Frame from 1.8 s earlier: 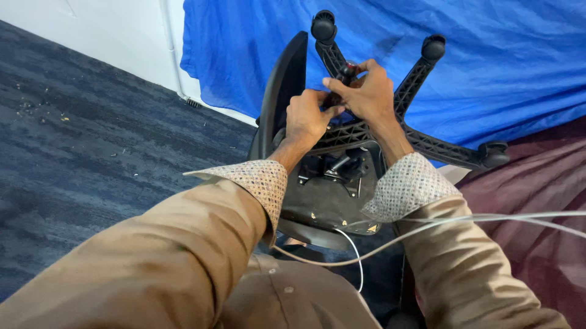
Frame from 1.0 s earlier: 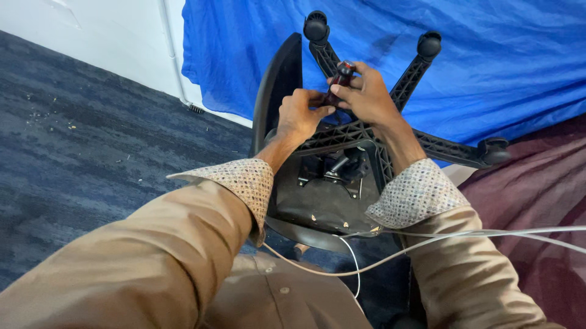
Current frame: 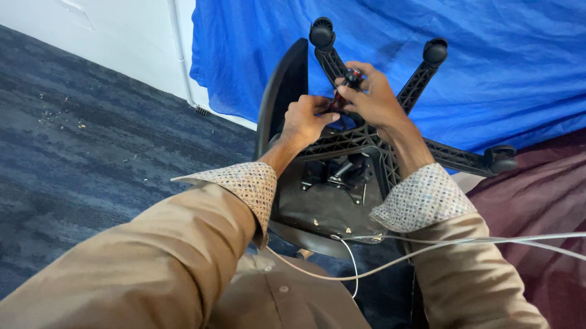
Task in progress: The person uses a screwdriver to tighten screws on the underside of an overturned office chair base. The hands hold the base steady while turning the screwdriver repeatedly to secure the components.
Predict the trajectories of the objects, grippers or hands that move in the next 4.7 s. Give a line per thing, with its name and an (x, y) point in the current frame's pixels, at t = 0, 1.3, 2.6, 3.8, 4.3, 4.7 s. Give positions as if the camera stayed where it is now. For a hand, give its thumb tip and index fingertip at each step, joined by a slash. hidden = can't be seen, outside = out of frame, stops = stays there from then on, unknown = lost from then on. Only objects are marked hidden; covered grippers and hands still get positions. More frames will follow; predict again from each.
red and black screwdriver: (341, 98) (343, 102) (392, 100) (364, 101) (360, 102) (353, 104)
left hand: (339, 115)/(327, 102) (342, 122)/(329, 108) (318, 127)/(314, 120) (332, 129)/(329, 121) (354, 116)/(347, 107) (354, 124)/(341, 105)
right hand: (337, 84)/(345, 67) (341, 90)/(357, 79) (396, 76)/(406, 75) (365, 83)/(380, 74) (364, 88)/(370, 73) (344, 82)/(355, 85)

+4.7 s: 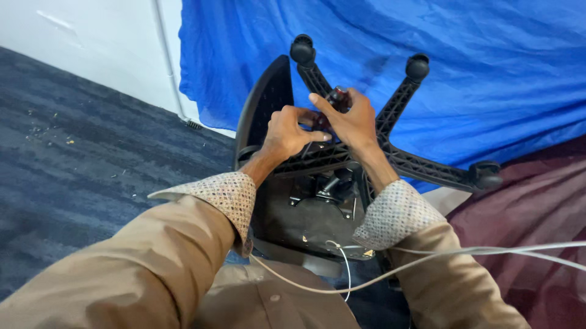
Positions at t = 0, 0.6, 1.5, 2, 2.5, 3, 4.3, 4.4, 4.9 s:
right hand: (314, 99)/(327, 101) (318, 99)/(333, 99) (320, 109)/(341, 99) (323, 109)/(339, 96) (319, 108)/(336, 95) (323, 105)/(334, 94) (318, 101)/(344, 102) (319, 102)/(339, 97) (321, 101)/(339, 97)

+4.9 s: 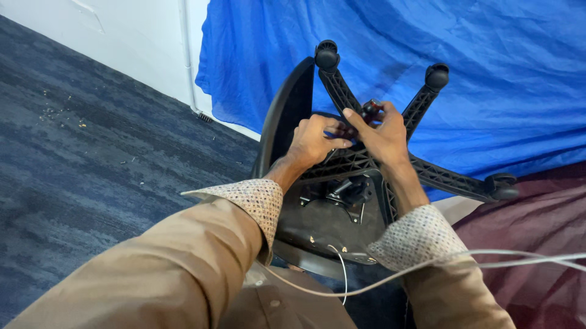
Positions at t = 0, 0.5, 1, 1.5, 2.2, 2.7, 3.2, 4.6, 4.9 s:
right hand: (350, 111)/(366, 108) (352, 113)/(368, 113) (348, 112)/(366, 113) (350, 110)/(365, 114) (358, 112)/(364, 98) (354, 110)/(362, 98) (353, 111)/(363, 98) (351, 116)/(365, 121) (357, 116)/(363, 104)

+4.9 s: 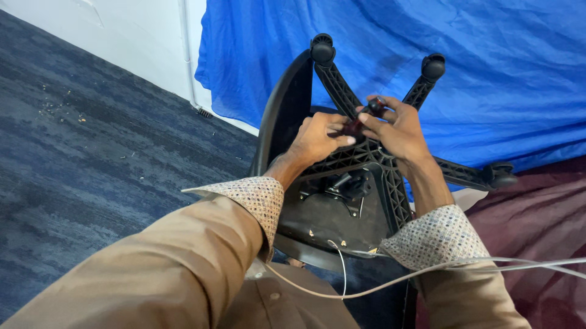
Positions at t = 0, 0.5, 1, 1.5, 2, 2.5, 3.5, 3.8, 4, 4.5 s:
right hand: (361, 113)/(368, 100) (358, 113)/(365, 97) (353, 110)/(359, 96) (351, 109)/(360, 91) (353, 111)/(362, 89) (349, 106)/(355, 89) (354, 110)/(358, 94) (343, 113)/(363, 106) (348, 113)/(355, 97) (353, 112)/(359, 95)

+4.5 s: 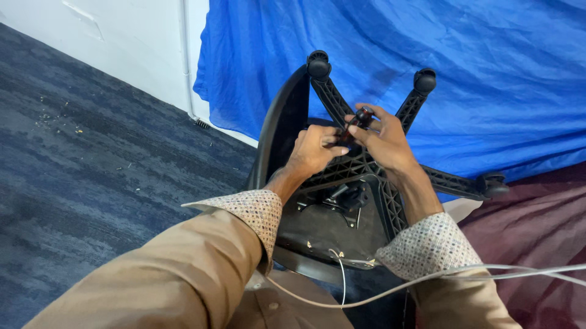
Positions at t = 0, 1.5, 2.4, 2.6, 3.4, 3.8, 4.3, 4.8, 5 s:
right hand: (349, 126)/(354, 109) (347, 120)/(356, 108) (344, 125)/(363, 122) (352, 126)/(357, 111) (345, 122)/(363, 122) (348, 121)/(356, 111) (352, 124)/(356, 107) (355, 119)/(361, 108) (347, 123)/(358, 113)

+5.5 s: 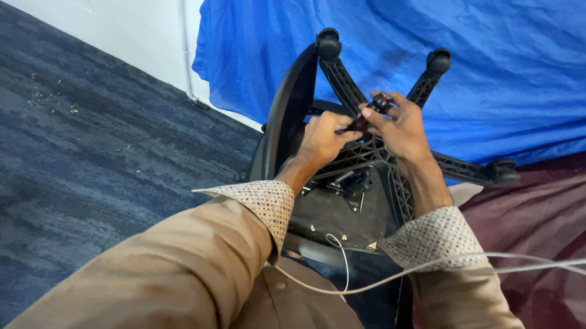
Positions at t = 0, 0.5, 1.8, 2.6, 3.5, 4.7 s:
left hand: (362, 136)/(353, 123) (358, 134)/(350, 117) (363, 135)/(351, 119) (361, 135)/(353, 122) (363, 142)/(349, 123) (317, 112)/(322, 119)

